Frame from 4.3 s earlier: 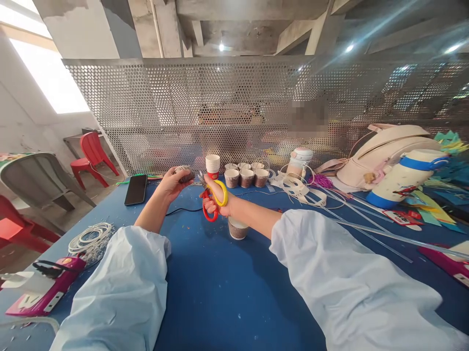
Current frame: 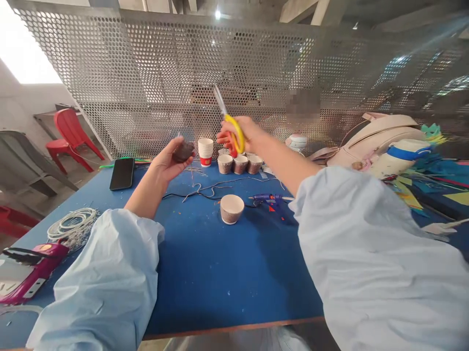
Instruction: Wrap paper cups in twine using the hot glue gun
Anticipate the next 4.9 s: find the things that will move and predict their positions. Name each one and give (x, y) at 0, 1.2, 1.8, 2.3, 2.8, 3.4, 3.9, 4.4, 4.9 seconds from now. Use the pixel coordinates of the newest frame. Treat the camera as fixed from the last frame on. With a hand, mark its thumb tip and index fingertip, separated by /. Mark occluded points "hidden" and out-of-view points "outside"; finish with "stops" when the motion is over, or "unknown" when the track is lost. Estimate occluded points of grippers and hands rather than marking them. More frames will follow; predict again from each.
red and yellow scissors: (231, 125) (201, 145) (260, 98) (248, 137) (220, 179) (199, 178) (201, 173) (199, 175) (206, 165)
ball of twine: (183, 151) (174, 118) (190, 155) (183, 168) (174, 166) (174, 161) (172, 164) (186, 168) (194, 170)
length of twine: (202, 189) (201, 192) (253, 154) (252, 182) hidden hidden hidden hidden hidden
left hand: (182, 136)/(182, 140) (165, 99)/(172, 106) (191, 145)/(192, 146) (186, 159)/(184, 160) (178, 155)/(176, 156) (177, 150)/(176, 153) (176, 153)/(174, 154) (191, 159)/(187, 163) (198, 166)/(196, 167)
right hand: (217, 126)/(223, 126) (185, 137)/(189, 139) (256, 109)/(255, 97) (244, 141)/(246, 137) (220, 175)/(216, 165) (201, 175)/(198, 169) (196, 171)/(203, 170) (196, 171)/(201, 166) (204, 164)/(209, 162)

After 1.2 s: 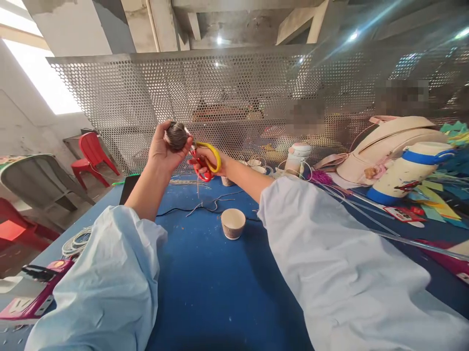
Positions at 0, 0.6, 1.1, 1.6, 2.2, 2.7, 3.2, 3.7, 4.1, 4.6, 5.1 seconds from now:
red and yellow scissors: (202, 158) (256, 112) (248, 148) (223, 189) (202, 189) (205, 184) (203, 186) (209, 177) (217, 173) (194, 170) hidden
ball of twine: (177, 136) (194, 168) (187, 180) (179, 179) (178, 174) (177, 177) (189, 180) (197, 182) (171, 187) (181, 179) hidden
length of twine: (204, 203) (255, 164) (255, 192) hidden hidden hidden hidden hidden (227, 193) (203, 193) hidden
left hand: (169, 120)/(175, 126) (194, 158)/(195, 160) (190, 172)/(188, 172) (183, 169)/(181, 170) (181, 164)/(181, 167) (180, 166)/(178, 168) (194, 172)/(190, 175) (201, 178)/(199, 178) (176, 181)/(169, 180) (180, 168)/(182, 169) (186, 177)/(182, 179)
right hand: (187, 152)/(191, 154) (253, 122)/(252, 111) (244, 151)/(247, 148) (222, 186)/(219, 176) (205, 187)/(202, 181) (200, 182)/(207, 181) (200, 183)/(204, 177) (207, 176)/(212, 173) (214, 172)/(219, 167) (181, 174)/(190, 168) unknown

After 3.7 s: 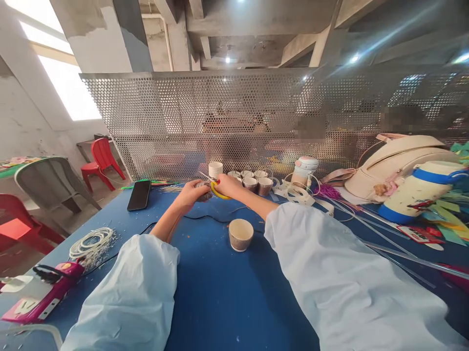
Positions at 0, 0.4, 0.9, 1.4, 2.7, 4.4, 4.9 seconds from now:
red and yellow scissors: (215, 187) (223, 184) (201, 180) hidden (209, 168) hidden hidden
ball of twine: (204, 192) (177, 196) (188, 188) hidden (196, 178) hidden (165, 192)
length of twine: hidden (233, 204) (209, 204) hidden hidden hidden hidden
left hand: (207, 189)/(205, 189) (182, 189)/(175, 189) (188, 177)/(189, 178) (192, 187)/(188, 188) (204, 186)/(201, 172) unknown
right hand: (213, 186)/(218, 184) (220, 183)/(225, 178) (188, 183)/(197, 178) unknown

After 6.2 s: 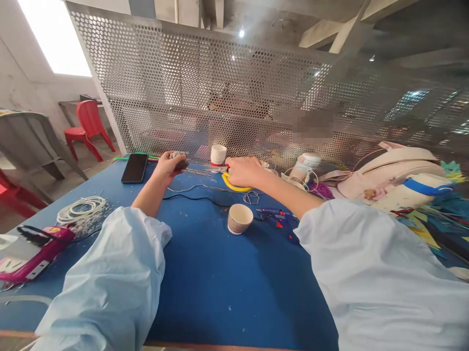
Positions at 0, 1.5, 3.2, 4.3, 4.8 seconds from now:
red and yellow scissors: (229, 179) (212, 177) (211, 161) (238, 173) (275, 272)
ball of twine: (180, 161) (194, 171) (169, 152) (194, 158) (204, 161)
left hand: (186, 156)/(178, 153) (199, 158)/(197, 160) (173, 137)/(168, 141) (198, 149)/(195, 149) (207, 153)/(208, 154)
right hand: (229, 176)/(227, 168) (209, 174)/(215, 169) (196, 155)/(206, 158) (228, 172)/(230, 160) (280, 286)/(264, 265)

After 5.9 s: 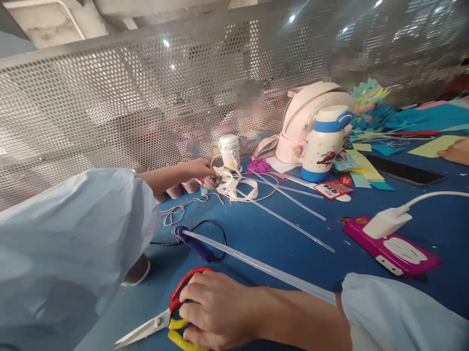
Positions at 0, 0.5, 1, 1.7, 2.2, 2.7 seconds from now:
blue hot glue gun: (192, 243) (192, 243) (192, 243) (192, 243) (192, 243) (194, 233)
length of twine: (174, 212) (174, 212) (174, 212) (174, 212) (162, 215) (162, 217)
right hand: (181, 340)/(188, 317) (181, 335)/(190, 314) (183, 335)/(191, 317) (190, 323)/(192, 317) (197, 272)/(209, 281) (193, 245)/(199, 236)

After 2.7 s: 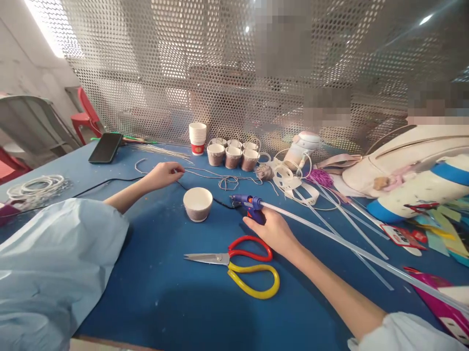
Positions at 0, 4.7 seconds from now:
blue hot glue gun: (253, 208) (265, 195)
length of twine: (216, 178) (201, 192)
left hand: (183, 174)/(184, 174) (97, 228)/(99, 205)
right hand: (246, 216)/(249, 211) (262, 201)/(264, 198)

